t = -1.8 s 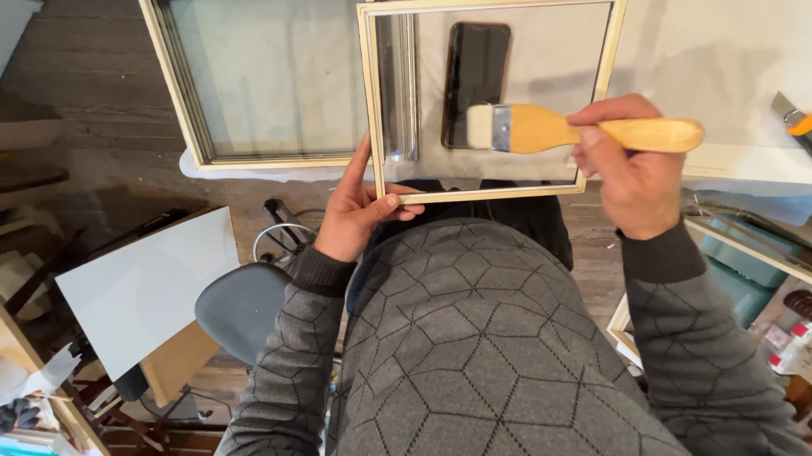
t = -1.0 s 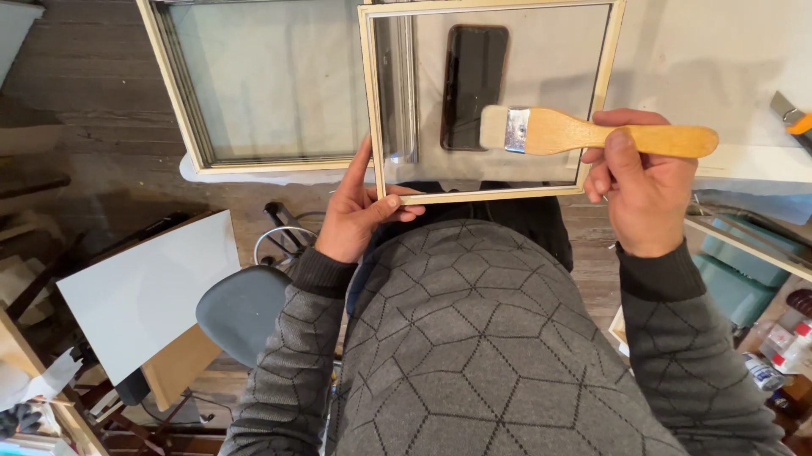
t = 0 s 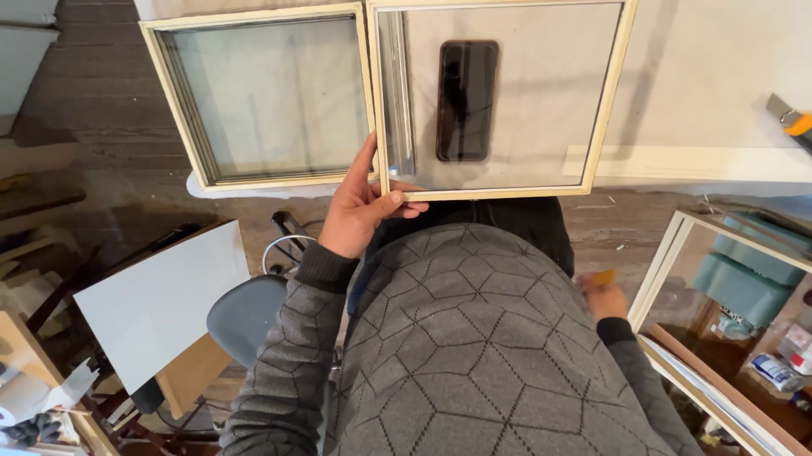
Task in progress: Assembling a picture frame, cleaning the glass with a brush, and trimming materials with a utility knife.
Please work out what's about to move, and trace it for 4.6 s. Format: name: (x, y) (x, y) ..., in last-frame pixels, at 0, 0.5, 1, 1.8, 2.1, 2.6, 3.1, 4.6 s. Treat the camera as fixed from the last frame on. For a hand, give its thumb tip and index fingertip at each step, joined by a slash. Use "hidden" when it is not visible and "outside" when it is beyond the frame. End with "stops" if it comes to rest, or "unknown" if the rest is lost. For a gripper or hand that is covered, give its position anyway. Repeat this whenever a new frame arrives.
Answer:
flat brush with yellow wooden handle: (601, 279) (697, 249) (529, 140) (580, 129) (588, 129) (751, 173) (627, 264) (654, 129)
right hand: (610, 266)/(601, 278) (709, 234)/(689, 245) (540, 135)/(530, 133) (628, 120)/(604, 121) (613, 120)/(595, 114) (800, 181)/(768, 214) (629, 278)/(619, 278) (695, 115)/(675, 126)

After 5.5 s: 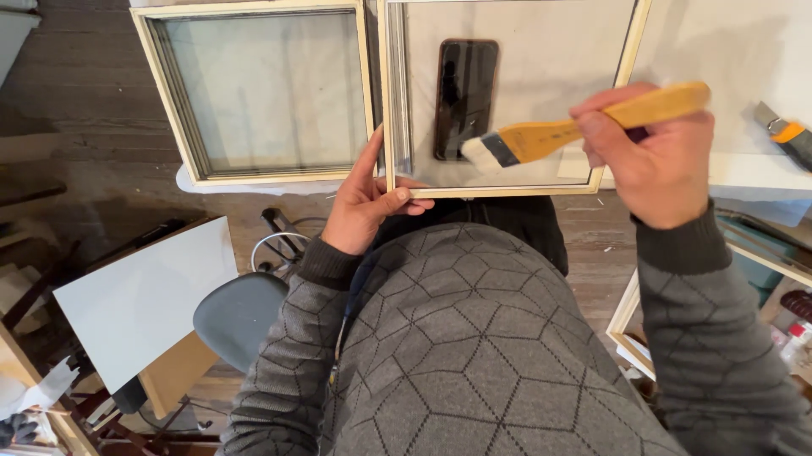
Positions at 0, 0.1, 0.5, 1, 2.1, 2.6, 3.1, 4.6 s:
flat brush with yellow wooden handle: (581, 125) (575, 103) (587, 153) (513, 212) (720, 225) (595, 141) (600, 136) hidden
right hand: (595, 104)/(590, 109) (576, 90)/(575, 91) (576, 168)/(581, 156) (519, 239)/(501, 225) (780, 234)/(744, 241) (614, 124)/(601, 131) (629, 119)/(614, 128) (807, 219)/(791, 231)

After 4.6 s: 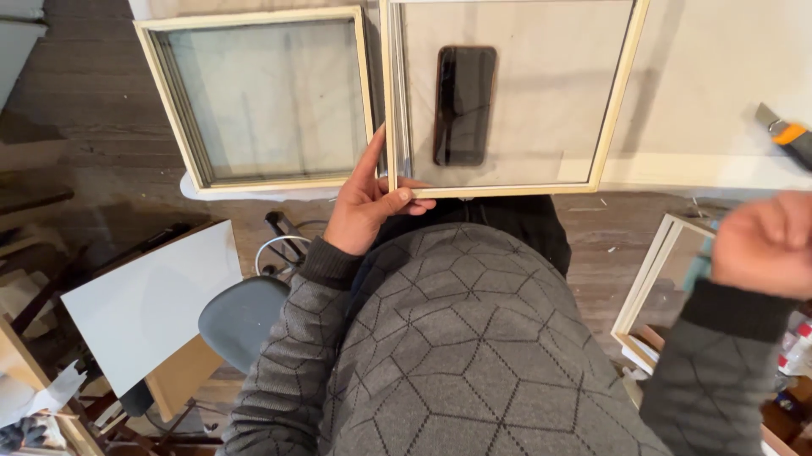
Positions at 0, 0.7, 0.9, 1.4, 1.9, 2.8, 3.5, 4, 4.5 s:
light wooden picture frame with glass: (506, 95) (515, 91) (513, 90) (514, 98) (517, 97) (506, 107) (504, 113) (495, 108) (490, 106)
flat brush with yellow wooden handle: hidden (624, 272) (733, 226) (494, 185) (513, 150) (531, 119) (498, 77) (512, 140) (568, 110)
left hand: (405, 189)/(382, 126) (411, 187)/(389, 124) (410, 187)/(389, 122) (412, 194)/(389, 125) (410, 194)/(389, 128) (403, 201)/(383, 138) (401, 207)/(383, 143) (396, 202)/(374, 140) (394, 203)/(373, 140)
right hand: outside/(803, 229) (636, 262)/(638, 269) (783, 226)/(757, 238) (505, 183)/(503, 170) (526, 154)/(528, 141) (525, 123)/(538, 112) (493, 104)/(525, 84) (499, 144)/(530, 145) (537, 145)/(573, 134)

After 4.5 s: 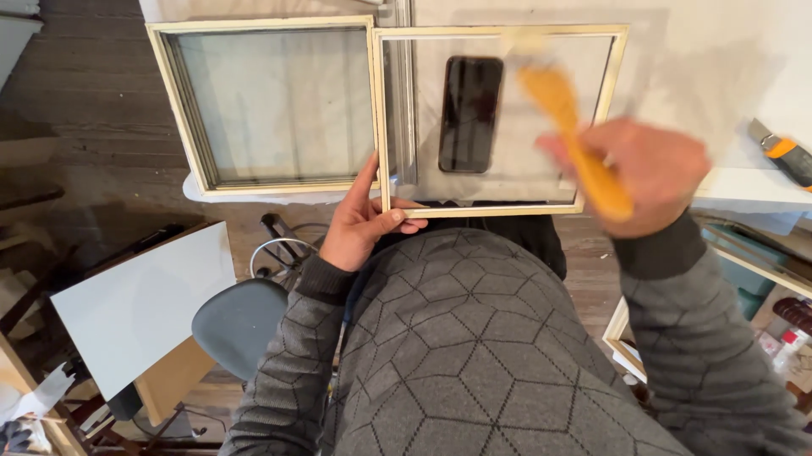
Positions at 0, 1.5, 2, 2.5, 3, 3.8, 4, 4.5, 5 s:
flat brush with yellow wooden handle: (570, 129) (525, 169) (506, 196) (513, 190) (578, 159) (514, 118) (553, 139) (509, 146) (525, 134)
right hand: (540, 161)/(574, 152) (520, 182)/(544, 185) (505, 199)/(529, 207) (513, 196)/(538, 202) (577, 193)/(584, 166) (506, 152)/(523, 128) (531, 146)/(542, 131) (511, 134)/(516, 135) (524, 155)/(542, 144)

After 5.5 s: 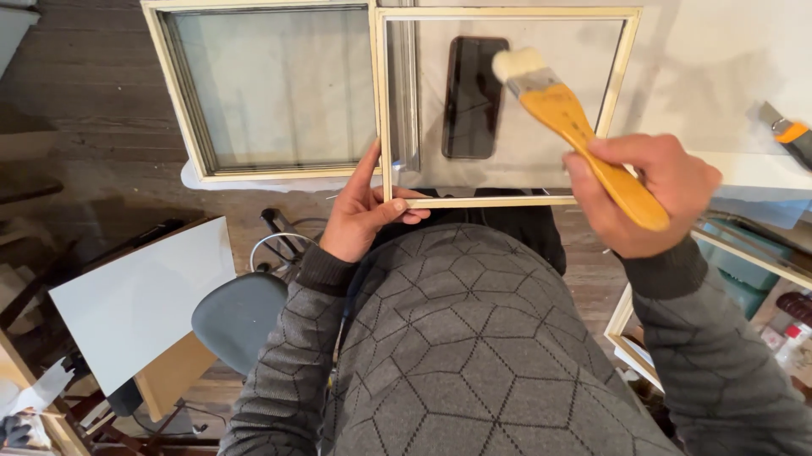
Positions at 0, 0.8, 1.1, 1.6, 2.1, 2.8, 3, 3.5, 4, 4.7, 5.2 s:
light wooden picture frame with glass: (500, 108) (501, 107) (500, 107) (503, 108) (504, 107) (505, 110) (504, 109) (503, 109) (512, 109) (512, 112) (517, 106)
flat brush with yellow wooden handle: (581, 139) (652, 172) (587, 161) (564, 154) (624, 161) (575, 169) (567, 160) (779, 218) (644, 277) (511, 229) (726, 266)
right hand: (575, 166)/(604, 150) (684, 162)/(683, 181) (621, 157)/(622, 175) (584, 147)/(594, 155) (658, 151)/(657, 168) (594, 161)/(603, 170) (587, 157)/(597, 167) (807, 251)/(786, 269) (663, 285)/(656, 294) (509, 253)/(505, 237) (758, 246)/(736, 261)

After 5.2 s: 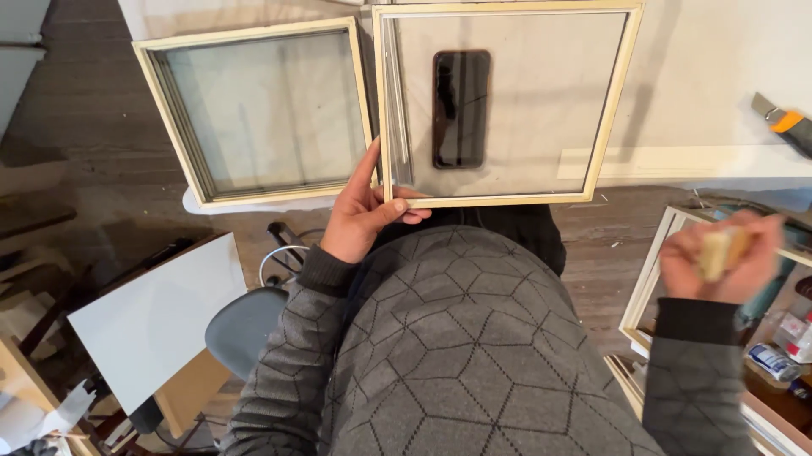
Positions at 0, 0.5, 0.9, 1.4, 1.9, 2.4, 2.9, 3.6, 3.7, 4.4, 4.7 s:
light wooden picture frame with glass: (500, 105) (551, 71) (648, 7) outside outside outside stops
flat brush with yellow wooden handle: (726, 250) (699, 244) outside outside outside outside stops
yellow and black utility knife: (790, 127) (790, 127) (790, 127) (790, 127) (790, 127) (790, 127) (790, 100) outside outside outside outside
left hand: (400, 200)/(378, 138) (454, 167)/(431, 102) (563, 102)/(537, 41) (619, 61)/(590, 4) (629, 50)/outside (626, 52)/outside (616, 48)/outside outside outside outside outside
right hand: (757, 227)/(736, 243) (737, 252)/(712, 252) outside outside outside outside outside outside outside outside outside

